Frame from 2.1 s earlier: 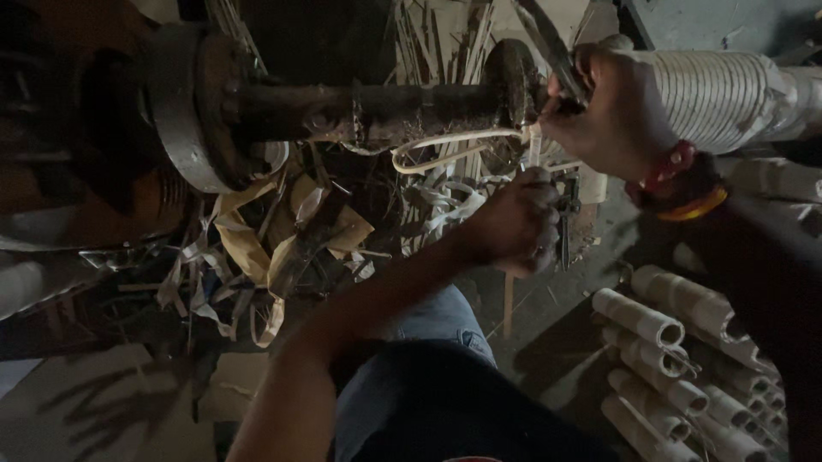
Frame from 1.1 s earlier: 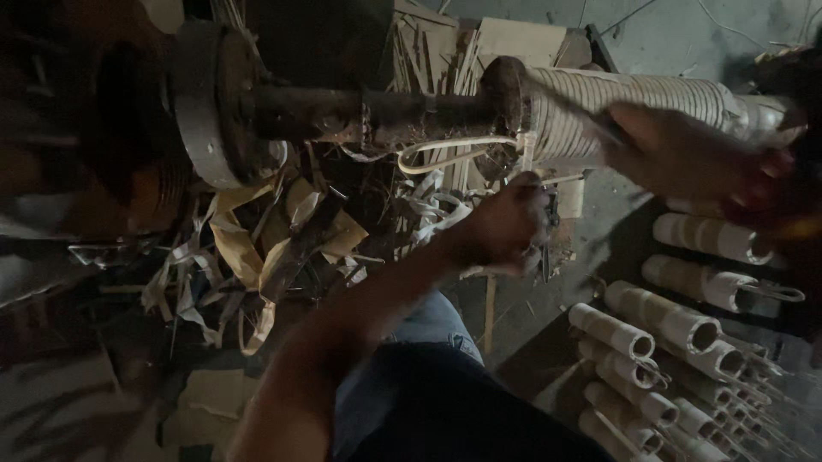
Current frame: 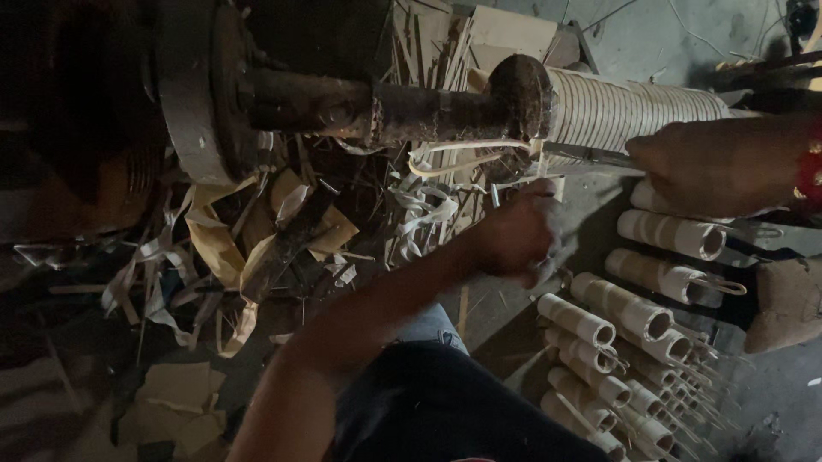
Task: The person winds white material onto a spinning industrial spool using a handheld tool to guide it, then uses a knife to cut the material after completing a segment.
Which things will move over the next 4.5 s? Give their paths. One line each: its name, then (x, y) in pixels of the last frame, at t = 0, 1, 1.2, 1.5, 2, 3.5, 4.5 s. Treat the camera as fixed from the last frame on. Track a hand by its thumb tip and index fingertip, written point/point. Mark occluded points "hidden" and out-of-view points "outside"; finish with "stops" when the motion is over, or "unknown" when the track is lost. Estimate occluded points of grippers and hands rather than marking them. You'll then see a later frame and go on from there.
metal cutting pliers: (598, 157) (605, 164) (604, 166) (613, 178) (602, 169) (552, 185) (543, 227)
looped white insulated wire: (465, 151) (478, 158) (477, 157) (486, 158) (477, 158) (471, 141) (473, 138)
left hand: (528, 283)/(526, 264) (533, 280)/(539, 262) (513, 269)/(525, 259) (521, 260)/(518, 255) (516, 265)/(504, 263) (511, 191)/(507, 187) (486, 181)/(487, 157)
right hand: (653, 187)/(668, 182) (648, 203)/(673, 202) (639, 196)/(663, 202) (627, 205)/(668, 232) (623, 205)/(665, 214) (542, 208)/(550, 222) (522, 258)/(510, 260)

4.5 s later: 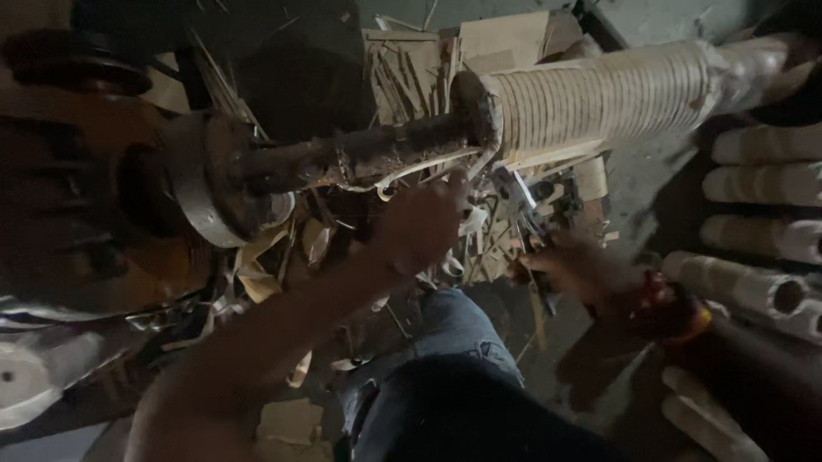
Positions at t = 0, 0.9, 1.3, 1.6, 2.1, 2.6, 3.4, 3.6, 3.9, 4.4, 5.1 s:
metal cutting pliers: (533, 228) (468, 213) (447, 211) (450, 205) (467, 230) (501, 169) (555, 167) (490, 229) (477, 246) (499, 253) (523, 178)
looped white insulated wire: (430, 166) (447, 162) (413, 191) (398, 187) (371, 180) (371, 180) (367, 182) (366, 186) (359, 179) (359, 186) (358, 195)
left hand: (453, 202)/(451, 179) (434, 190)/(429, 180) (404, 168)/(423, 151) (424, 176)/(444, 152) (442, 190)/(449, 163) (437, 197)/(446, 166) (452, 186)/(449, 165) (451, 175)/(449, 156) (429, 183)/(445, 153) (421, 175)/(433, 153) (427, 182)/(437, 161)
right hand: (518, 265)/(510, 268) (445, 243)/(440, 255) (418, 235)/(419, 236) (429, 231)/(422, 234) (466, 263)/(456, 270) (524, 191)/(513, 203) (536, 204)/(544, 193) (493, 253)/(497, 243) (475, 276)/(471, 266) (495, 272)/(490, 268) (547, 209)/(540, 207)

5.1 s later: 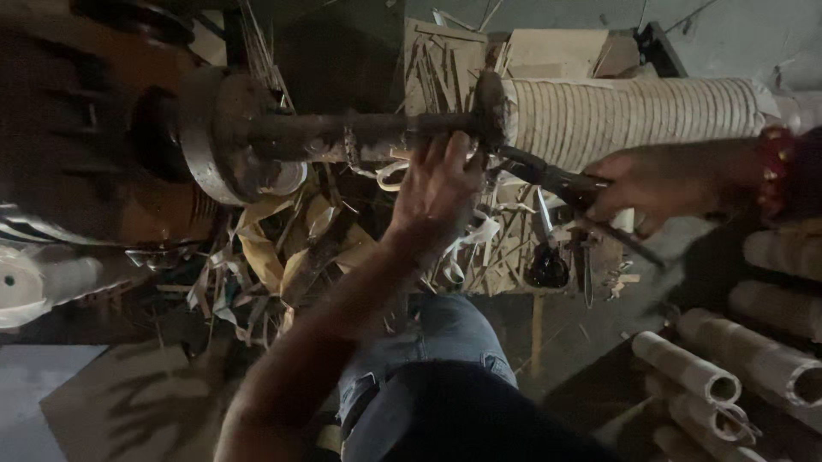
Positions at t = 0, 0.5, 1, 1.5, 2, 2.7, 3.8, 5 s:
metal cutting pliers: (565, 184) (562, 176) (555, 190) (571, 191) (527, 241) (486, 209) (462, 193) (468, 204)
looped white insulated wire: (394, 173) (396, 181) (393, 177) (389, 175) (466, 153) (468, 143) (468, 137) (464, 136)
left hand: (463, 172)/(477, 152) (472, 186)/(472, 159) (456, 186)/(462, 166) (458, 190)/(461, 174) (438, 174)/(451, 160) (449, 157)/(453, 151) (445, 154)/(446, 139) (429, 157)/(451, 123)
right hand: (583, 219)/(578, 217) (582, 208)/(601, 214) (582, 237)/(589, 242) (582, 237)/(588, 245) (520, 274)/(512, 271) (469, 238)/(463, 239) (431, 213)/(432, 200) (461, 241)/(460, 217)

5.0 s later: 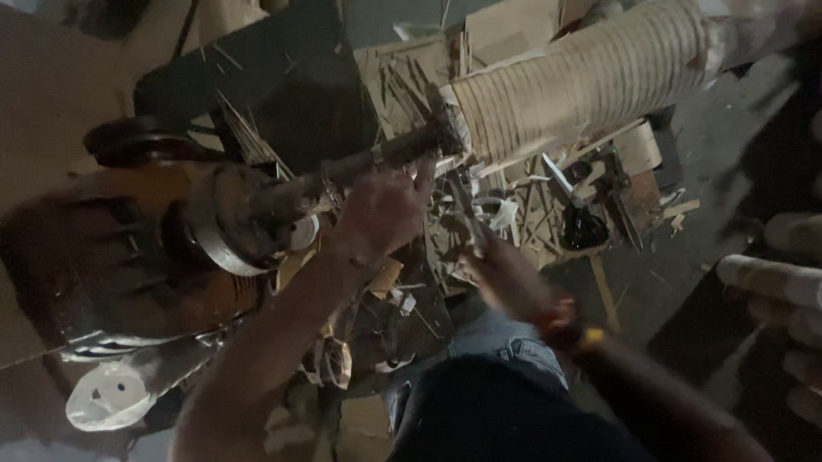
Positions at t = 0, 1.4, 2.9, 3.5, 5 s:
looped white insulated wire: (443, 164) (417, 169) (402, 198) (406, 180) (388, 193)
left hand: (418, 194)/(427, 157) (431, 200)/(414, 204) (391, 236)/(353, 223) (397, 204)/(378, 198) (445, 184)/(450, 148)
right hand: (475, 258)/(467, 235) (443, 135)/(454, 125) (469, 179)/(456, 167) (468, 172)/(458, 164) (471, 102)/(481, 93)

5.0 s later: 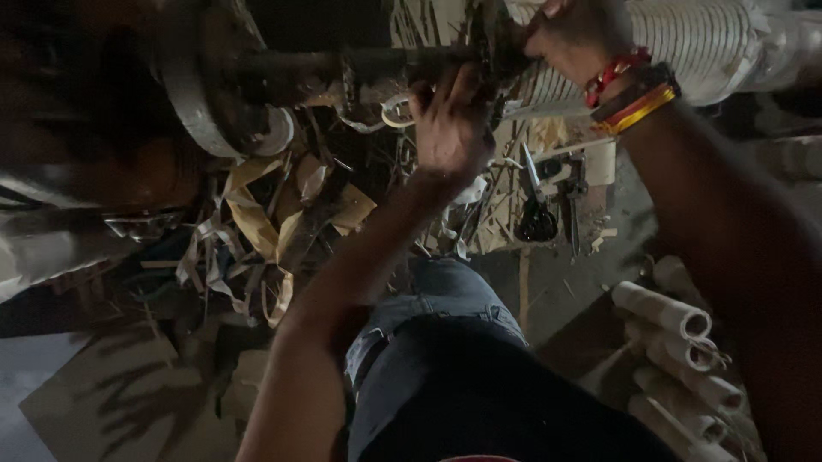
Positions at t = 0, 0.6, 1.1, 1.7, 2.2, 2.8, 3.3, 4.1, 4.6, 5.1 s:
looped white insulated wire: (402, 110) (401, 106) (403, 102) (412, 99) (413, 103) (404, 111) (410, 105) (419, 97) hidden hidden
left hand: (469, 122)/(493, 82) (493, 97)/(486, 75) (493, 96)/(482, 105) (495, 96)/(485, 98) (497, 96)/(487, 98) (498, 97)/(495, 83) unknown
right hand: (527, 44)/(543, 36) (527, 97)/(530, 92) (520, 103)/(524, 91) (543, 45)/outside (541, 77)/(528, 49) (524, 100)/(530, 79) unknown

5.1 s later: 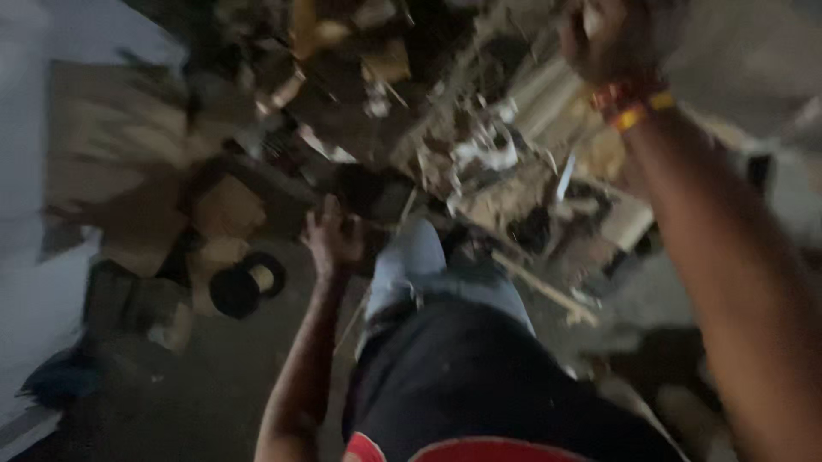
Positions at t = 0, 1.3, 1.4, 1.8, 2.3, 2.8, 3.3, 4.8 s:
white tape roll: hidden outside (331, 4) (333, 83) (362, 111) (369, 138) hidden outside
left hand: (353, 217)/(328, 192) outside outside (287, 64)/(318, 63) (344, 152)/(342, 125) (369, 183)/(342, 141) unknown
right hand: (567, 14)/outside outside outside outside outside outside outside outside

